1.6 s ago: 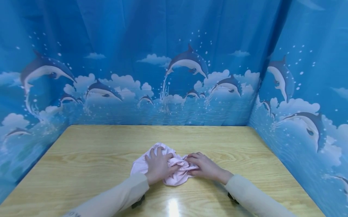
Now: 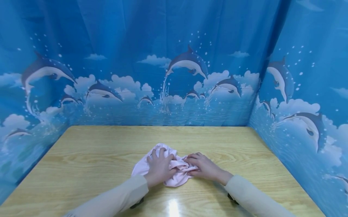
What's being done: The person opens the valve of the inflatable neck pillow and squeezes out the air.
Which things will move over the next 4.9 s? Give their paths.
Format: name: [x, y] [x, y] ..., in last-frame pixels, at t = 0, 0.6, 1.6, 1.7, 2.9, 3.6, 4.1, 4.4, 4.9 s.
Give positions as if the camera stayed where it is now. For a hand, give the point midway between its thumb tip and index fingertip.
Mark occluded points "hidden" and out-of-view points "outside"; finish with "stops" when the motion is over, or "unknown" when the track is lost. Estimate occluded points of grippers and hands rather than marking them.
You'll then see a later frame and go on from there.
left hand: [176, 165] [175, 167] [172, 164] [171, 163] [159, 162] [162, 166] [159, 166] [155, 165] [153, 164]
right hand: [185, 168] [185, 168] [185, 168] [186, 168] [192, 165] [191, 165] [192, 163] [193, 162] [197, 159]

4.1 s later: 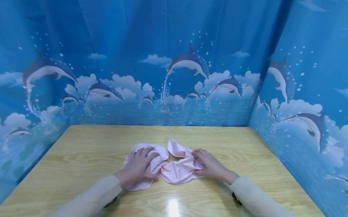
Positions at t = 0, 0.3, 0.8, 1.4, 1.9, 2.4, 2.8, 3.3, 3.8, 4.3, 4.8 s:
pink inflatable neck pillow: [164, 166] [165, 165] [166, 164] [166, 164] [165, 164] [164, 163] [163, 163] [164, 158] [164, 158] [164, 160] [164, 161]
left hand: [159, 166] [155, 165] [153, 164] [150, 164] [151, 162] [151, 164] [151, 163] [149, 157] [147, 156] [144, 161] [146, 160]
right hand: [192, 163] [194, 162] [197, 159] [200, 154] [197, 152] [192, 159] [190, 160] [191, 160] [192, 160] [194, 163] [192, 163]

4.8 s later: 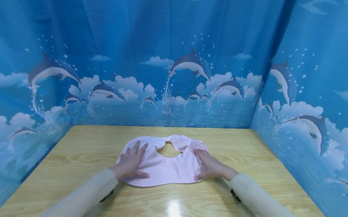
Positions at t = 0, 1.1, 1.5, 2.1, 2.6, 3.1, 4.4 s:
right hand: [194, 164] [196, 151] [197, 150] [203, 145] [199, 145] [187, 157] [188, 161]

